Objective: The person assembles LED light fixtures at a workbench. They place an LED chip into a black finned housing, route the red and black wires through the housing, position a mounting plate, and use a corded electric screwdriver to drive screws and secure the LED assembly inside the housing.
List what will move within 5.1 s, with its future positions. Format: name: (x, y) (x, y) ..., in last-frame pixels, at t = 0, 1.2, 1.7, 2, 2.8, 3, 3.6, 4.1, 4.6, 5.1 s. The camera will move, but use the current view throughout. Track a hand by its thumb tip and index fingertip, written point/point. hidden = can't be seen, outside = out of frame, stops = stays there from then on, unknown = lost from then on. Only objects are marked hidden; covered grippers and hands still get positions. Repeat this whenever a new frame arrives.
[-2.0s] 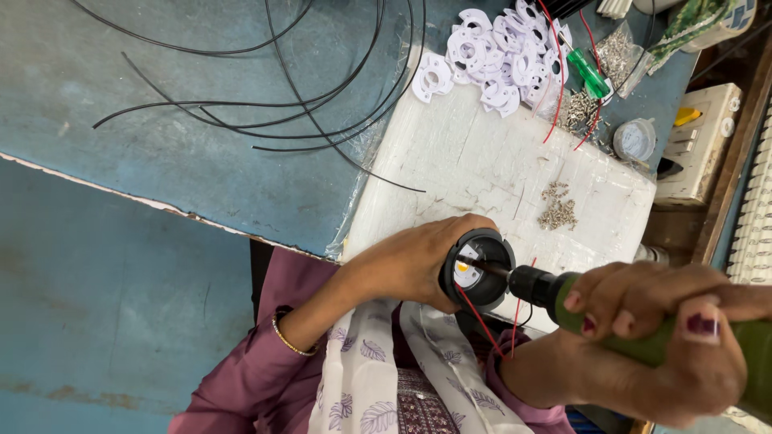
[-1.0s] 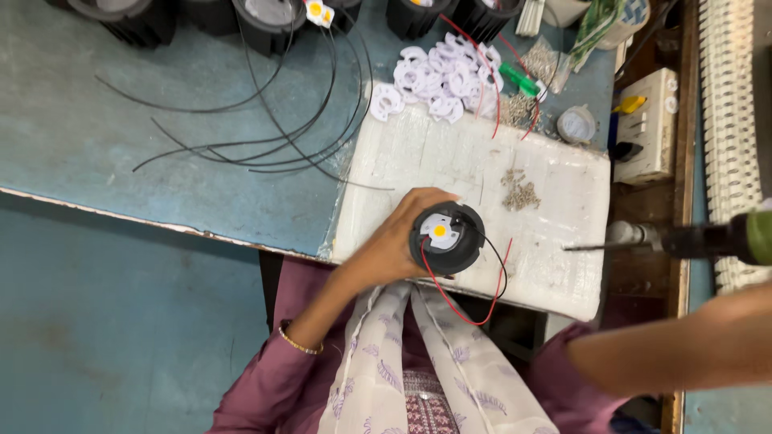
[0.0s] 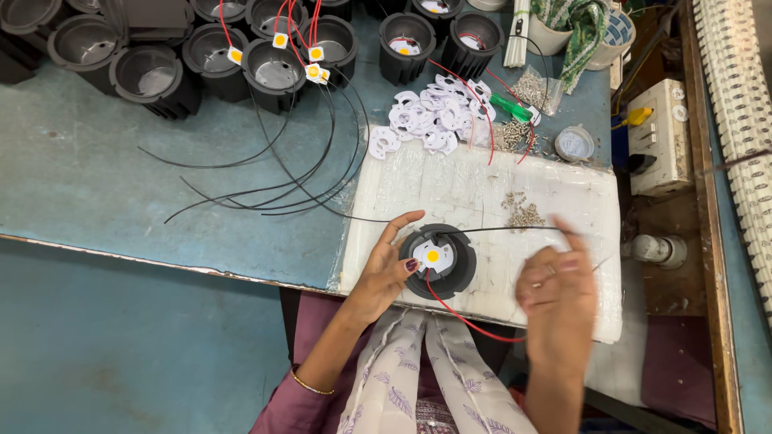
black finned housing with LED and wires: (437, 260) (445, 268) (443, 250) (443, 250) (457, 268) (461, 271) (441, 256) (445, 257) (438, 257) (457, 297)
left hand: (416, 266)/(421, 214) (427, 276)/(430, 218) (426, 257)/(424, 210) (425, 258)/(421, 211) (450, 297)/(421, 209) (458, 304)/(431, 215) (424, 281)/(389, 200) (432, 288)/(392, 201) (396, 264)/(381, 200) (355, 184)/(329, 157)
right hand: (566, 256)/(557, 223) (607, 314)/(595, 282) (529, 315)/(510, 316) (528, 306)/(511, 307) (478, 292)/(473, 289) (480, 282)/(477, 286) (489, 278)/(476, 263) (463, 279)/(464, 265) (451, 283)/(460, 244) (491, 313)/(479, 271)

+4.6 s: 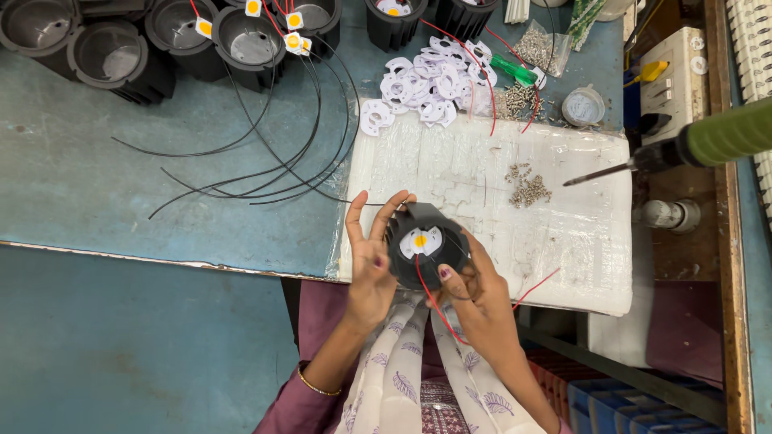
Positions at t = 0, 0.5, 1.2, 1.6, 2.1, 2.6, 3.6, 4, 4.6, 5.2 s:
black finned housing with LED and wires: (427, 247) (448, 286) (461, 308) (450, 279) (430, 311) (429, 305) (424, 270) (430, 267) stops
left hand: (384, 260)/(364, 190) (337, 173)/(307, 144) (264, 115)/(251, 99) (380, 235)/(413, 232) (386, 233)/(393, 236) (394, 226)/(406, 235) (404, 207)/(406, 187) (413, 254)/(414, 228) (412, 257)/(420, 231) (412, 253)/(424, 230)
right hand: (441, 272)/(449, 231) (482, 300)/(469, 258) (500, 316)/(481, 277) (483, 293)/(471, 256) (470, 323)/(452, 280) (452, 291)/(450, 274) (424, 256)/(443, 248) (455, 258)/(470, 240) (574, 311)/(537, 285) (520, 328)/(515, 345)

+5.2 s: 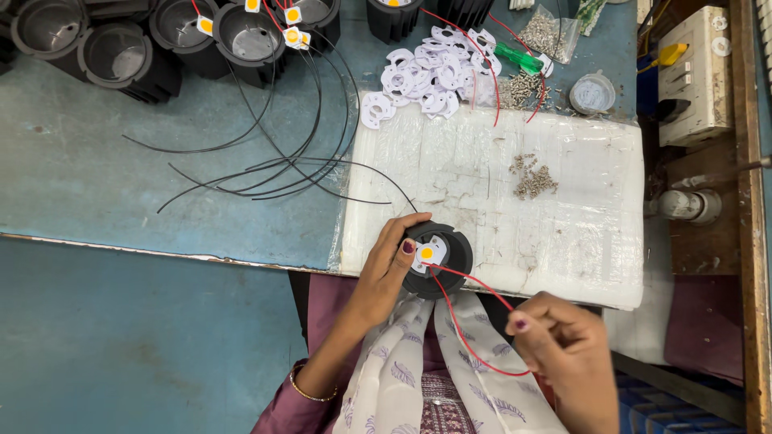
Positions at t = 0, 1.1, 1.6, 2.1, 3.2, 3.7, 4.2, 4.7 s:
black finned housing with LED and wires: (434, 259) (434, 259) (438, 263) (450, 271) (422, 281) (414, 287) (429, 274) (438, 274)
left hand: (412, 241)/(427, 218) (415, 242)/(427, 218) (428, 249)/(430, 220) (460, 295)/(437, 234) (398, 282)/(418, 239) (371, 266)/(413, 236) (408, 256)/(423, 224) (443, 298)/(423, 225)
right hand: (525, 317)/(520, 334) (472, 294)/(476, 306) (450, 313)/(465, 328) (456, 291)/(458, 282) (443, 221)/(430, 224) (519, 180)/(506, 182) (456, 216)/(434, 218) (485, 203)/(471, 214)

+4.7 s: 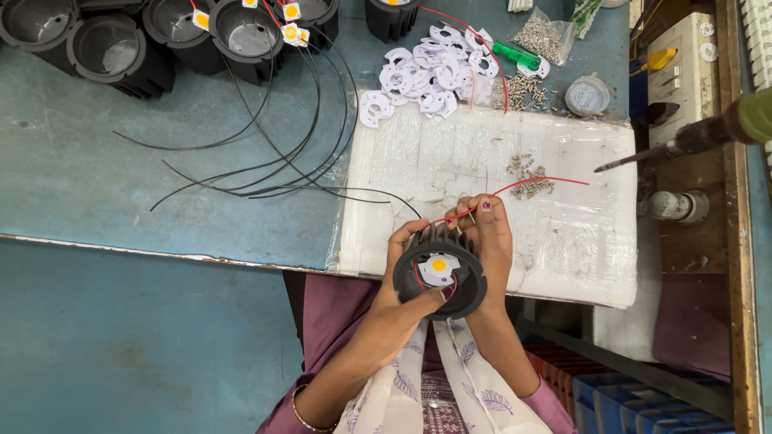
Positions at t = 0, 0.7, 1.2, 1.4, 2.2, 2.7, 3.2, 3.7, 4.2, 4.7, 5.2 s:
black finned housing with LED and wires: (439, 272) (436, 268) (435, 272) (448, 282) (427, 282) (400, 241) (445, 90) outside stops
empty black finned housing: (310, 18) (310, 18) (310, 18) (310, 18) (310, 18) (310, 18) (310, 18) (310, 18) (310, 18) outside (450, 186)
left hand: (445, 297)/(424, 224) (433, 290)/(426, 221) (423, 284)/(434, 229) (427, 286)/(449, 239) (412, 267)/(433, 241) (378, 234)/(396, 201) (404, 180)/(380, 141) (390, 178)/(398, 175) (312, 106)/(306, 87) outside (431, 215)/(446, 200)
right hand: (486, 202)/(473, 213) (488, 202)/(480, 215) (503, 196)/(493, 206) (513, 185)/(503, 194) (467, 198)/(431, 219) (444, 208)/(434, 176) (463, 67)/(460, 55) outside (418, 210)/(406, 202) (419, 217)/(411, 211) (427, 239)/(491, 164)

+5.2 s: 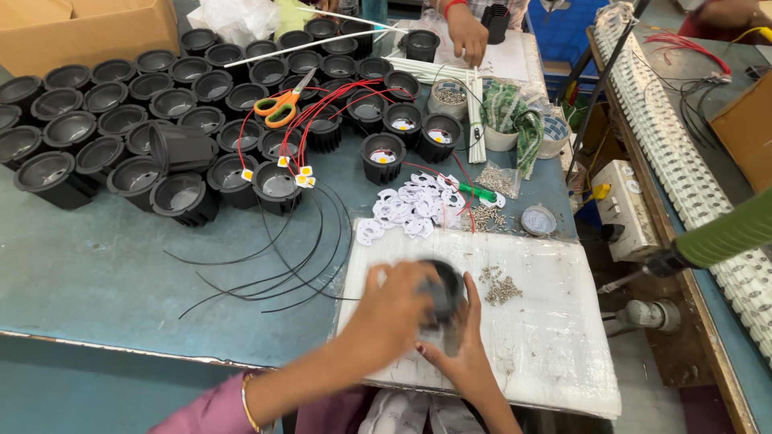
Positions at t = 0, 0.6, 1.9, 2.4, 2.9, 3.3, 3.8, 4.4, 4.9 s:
empty black finned housing: (437, 295) (432, 330) (434, 341) stops
LED chip with red and black wires: (246, 175) (248, 165) outside outside outside outside (507, 430) (522, 422) (522, 424)
thin paste applicator stick: hidden hidden hidden hidden hidden hidden (530, 295) (555, 242) (555, 218)
left hand: (422, 321)/(434, 308) (259, 158)/(238, 160) outside outside outside outside (491, 433)/(491, 430) (510, 422)/(507, 417) (505, 425)/(509, 418)
right hand: (419, 344)/(470, 276) (410, 363)/(451, 299) outside outside (522, 316)/(528, 301) (534, 377)/(541, 346) (525, 298)/(533, 291) (549, 242)/(550, 229) (557, 220)/(554, 216)

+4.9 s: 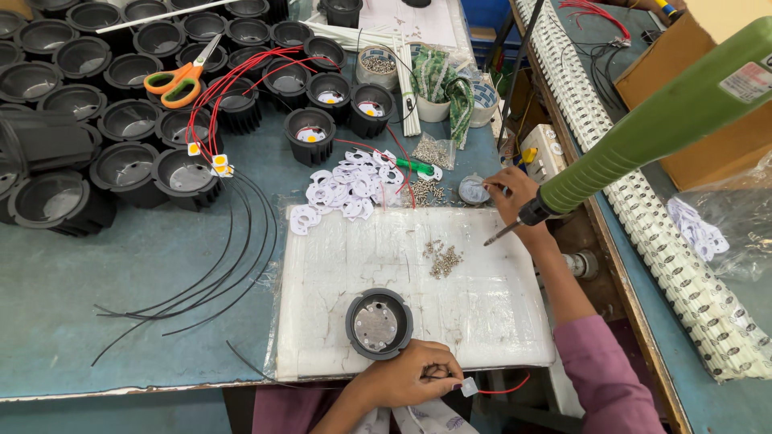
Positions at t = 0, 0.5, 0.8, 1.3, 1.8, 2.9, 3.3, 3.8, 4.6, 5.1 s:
LED chip with red and black wires: (468, 387) (468, 386) (467, 386) (467, 386) (468, 387) (468, 387) (467, 388) (467, 388) (426, 356) (454, 343)
thin paste applicator stick: (487, 184) (488, 192) (488, 187) (495, 193) (488, 205) (480, 182) (487, 183) (490, 187) (531, 218) (537, 323)
left hand: (453, 390)/(456, 382) (454, 389)/(457, 382) (454, 388)/(457, 383) (455, 389)/(457, 384) (455, 390)/(457, 385) (454, 390)/(456, 385) (453, 389)/(456, 386) (454, 389)/(455, 384) (416, 359)/(422, 351) (438, 347)/(442, 345)
right hand: (489, 186)/(487, 183) (485, 194)/(483, 190) (484, 185)/(481, 189) (496, 188)/(493, 195) (489, 197)/(485, 203) (474, 184)/(470, 182) (484, 183)/(481, 182) (487, 186)/(485, 182) (523, 218)/(520, 210) (559, 346)/(547, 327)

